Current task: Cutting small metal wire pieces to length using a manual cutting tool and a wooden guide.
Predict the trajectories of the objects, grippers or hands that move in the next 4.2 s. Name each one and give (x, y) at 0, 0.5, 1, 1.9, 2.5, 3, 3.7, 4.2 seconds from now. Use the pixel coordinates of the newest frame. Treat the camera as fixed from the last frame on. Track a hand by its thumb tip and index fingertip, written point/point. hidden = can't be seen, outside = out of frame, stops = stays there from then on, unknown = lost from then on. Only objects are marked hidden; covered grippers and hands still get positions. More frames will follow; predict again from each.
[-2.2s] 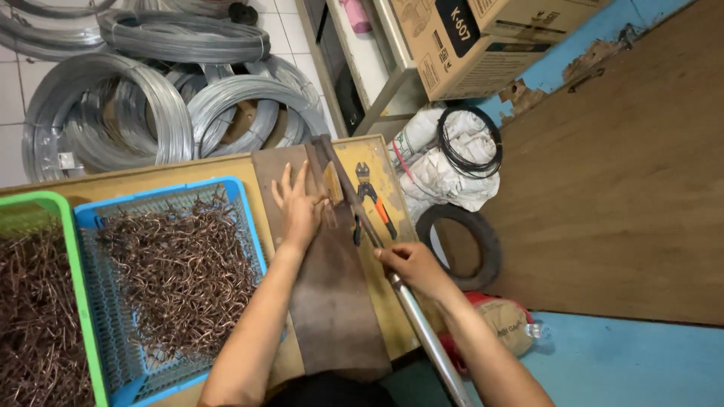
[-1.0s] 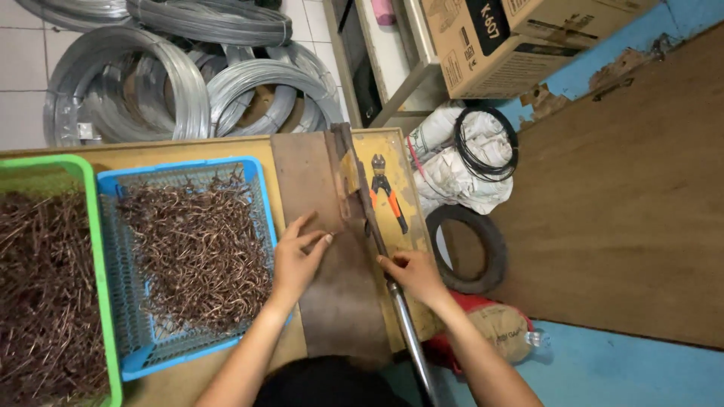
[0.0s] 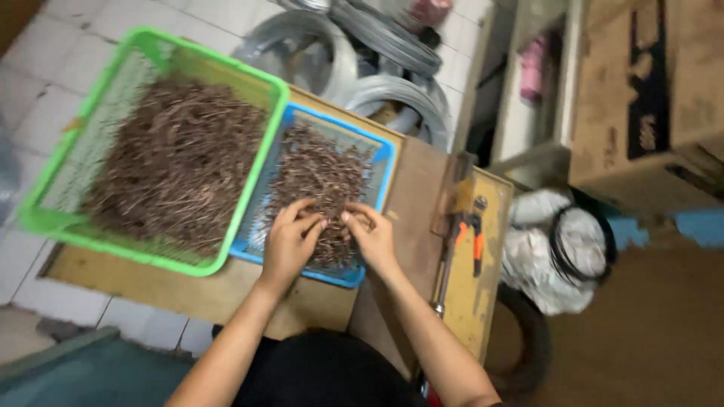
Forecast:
short copper wire piece: hidden hidden hidden hidden (229, 157) (238, 169) (240, 188) (206, 188)
left hand: (324, 224)/(324, 218) (208, 211)/(203, 212) (178, 204)/(177, 207) (178, 206)/(175, 203) (181, 208)/(174, 201) (180, 207)/(177, 202) (232, 201)/(229, 194) (196, 188)/(191, 184)
right hand: (343, 217)/(347, 205) (257, 182)/(257, 176) (191, 192)/(204, 182) (206, 181)/(203, 173) (228, 149)/(232, 150) (243, 161)/(243, 168) (250, 177)/(253, 181) (212, 204)/(209, 175)

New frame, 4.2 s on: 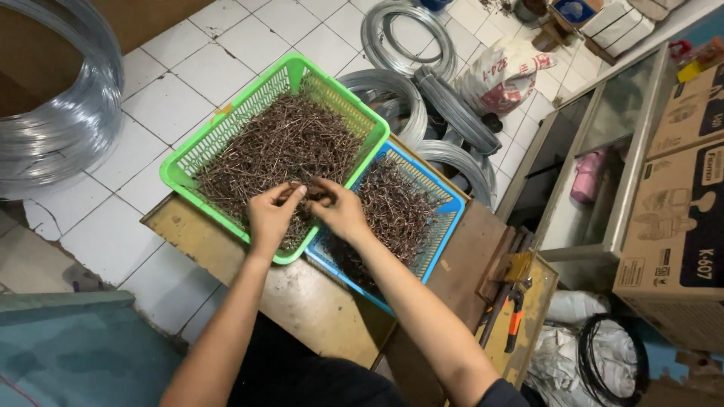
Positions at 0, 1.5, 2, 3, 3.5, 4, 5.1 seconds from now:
long metal cutter lever: (489, 328) (495, 345) (528, 351) (557, 351) (539, 352) (530, 352) (517, 342)
short copper wire piece: (308, 191) (489, 270) (482, 262) (495, 268) (496, 269) (502, 272) (503, 271)
left hand: (305, 188)/(300, 184) (483, 267)/(482, 266) (477, 260)/(477, 259) (494, 263)/(490, 264) (491, 265)/(491, 264) (499, 268)/(499, 265) (501, 270)/(502, 267)
right hand: (305, 206)/(309, 181) (466, 353)/(463, 361) (495, 355)/(501, 365) (515, 357)/(519, 370) (500, 354)/(502, 366) (491, 352)/(494, 364) (503, 342)/(468, 366)

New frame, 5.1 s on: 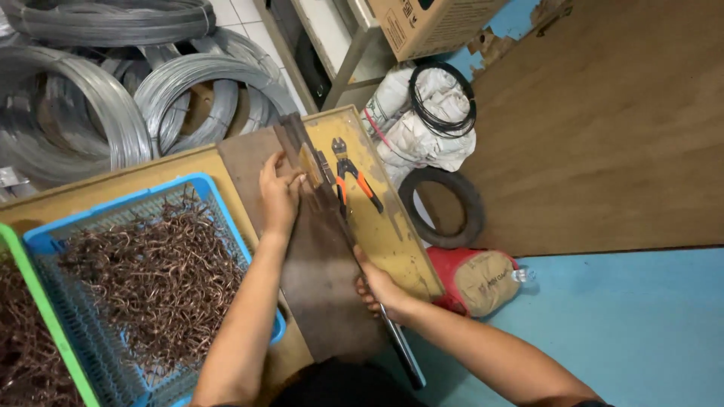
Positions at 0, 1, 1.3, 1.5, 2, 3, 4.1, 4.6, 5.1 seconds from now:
long metal cutter lever: (358, 256) (342, 234) (343, 236) (349, 243) (359, 258) (352, 261) (346, 265) (358, 271) (371, 259)
short copper wire piece: (308, 175) hidden hidden hidden hidden hidden hidden (307, 179) (322, 200)
left hand: (305, 176)/(303, 173) (296, 168)/(289, 146) (306, 172)/(305, 172) (306, 177)/(304, 172) (310, 179)/(303, 169) (309, 180)/(304, 174) (308, 182)/(303, 176) (305, 182)/(305, 176) (317, 203)/(314, 196)
right hand: (358, 246)/(358, 288) (355, 251)/(361, 285) (353, 249)/(363, 285) (352, 251)/(356, 284) (354, 253)/(358, 292) (349, 257)/(351, 288) (353, 255)/(356, 289) (357, 262)/(368, 262) (369, 242)/(383, 245)

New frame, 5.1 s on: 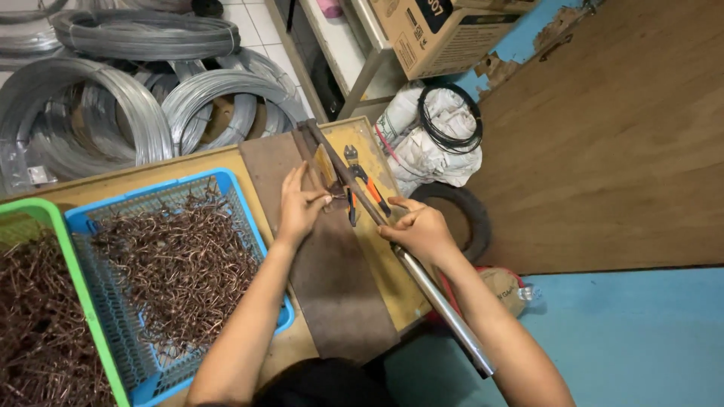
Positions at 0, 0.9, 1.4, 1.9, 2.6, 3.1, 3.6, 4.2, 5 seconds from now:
long metal cutter lever: (385, 228) (356, 269) (355, 273) (291, 350) stops
short copper wire piece: (336, 197) (253, 280) (230, 312) hidden hidden hidden hidden hidden hidden
short copper wire piece: hidden hidden hidden hidden hidden hidden outside outside (65, 352)
left hand: (331, 199)/(328, 193) (249, 286)/(245, 280) (227, 317)/(225, 310) (174, 341)/(172, 334) (129, 365)/(123, 358) (77, 362)/(77, 360) outside outside outside
right hand: (379, 233)/(392, 237) (362, 258)/(371, 261) (362, 254)/(374, 258) (321, 268)/(328, 255) (196, 309)/(202, 284) (195, 344)/(189, 338) (161, 373)/(151, 349) outside (78, 356)/(80, 340)

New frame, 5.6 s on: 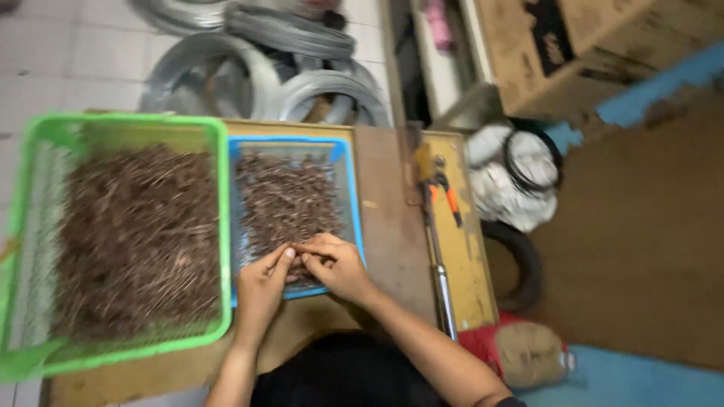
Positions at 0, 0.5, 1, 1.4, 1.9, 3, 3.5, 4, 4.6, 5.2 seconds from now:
long metal cutter lever: (436, 246) (436, 246) (435, 248) (434, 252) (432, 253) (459, 226) (466, 226) (473, 213) (459, 233) (466, 223)
short copper wire piece: (294, 249) (367, 254) (396, 200) (394, 182) (399, 175) (408, 171) (409, 171) (407, 171) (408, 172) (412, 174)
left hand: (294, 251)/(294, 243) (361, 262)/(365, 253) (388, 202)/(389, 200) (386, 184)/(388, 185) (391, 175)/(392, 175) (407, 169)/(400, 177) (403, 169)/(403, 169) (402, 171)/(402, 170) (406, 170)/(403, 167) (410, 172)/(410, 171)
right hand: (301, 256)/(295, 245) (383, 235)/(376, 245) (432, 255)/(441, 251) (431, 266)/(438, 266) (426, 266)/(436, 265) (453, 238)/(463, 250) (462, 236)/(470, 248) (471, 226)/(478, 235) (452, 240)/(459, 251) (460, 228)/(467, 235)

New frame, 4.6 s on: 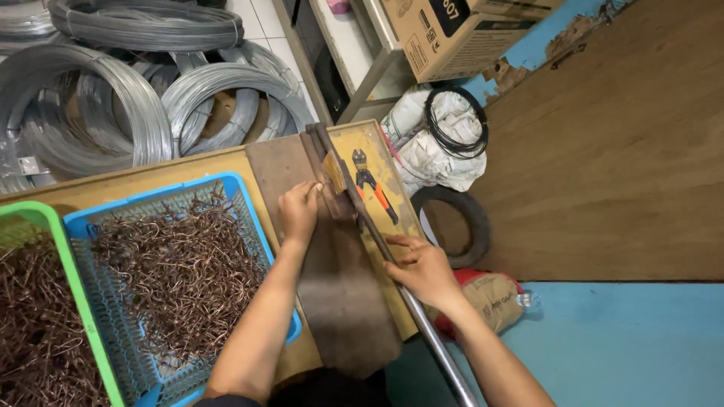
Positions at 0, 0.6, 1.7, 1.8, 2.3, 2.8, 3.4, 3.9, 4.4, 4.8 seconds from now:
long metal cutter lever: (388, 256) (392, 246) (385, 258) (382, 262) (373, 256) (372, 253) (366, 247) stops
right hand: (382, 267)/(393, 276) (386, 255)/(397, 259) (383, 270)/(393, 268) (377, 276)/(388, 275) (376, 245)/(372, 259) (372, 243)/(373, 283) (368, 251)/(364, 284) (371, 250)/(372, 286) (370, 250)/(371, 283) (367, 249)/(364, 281)

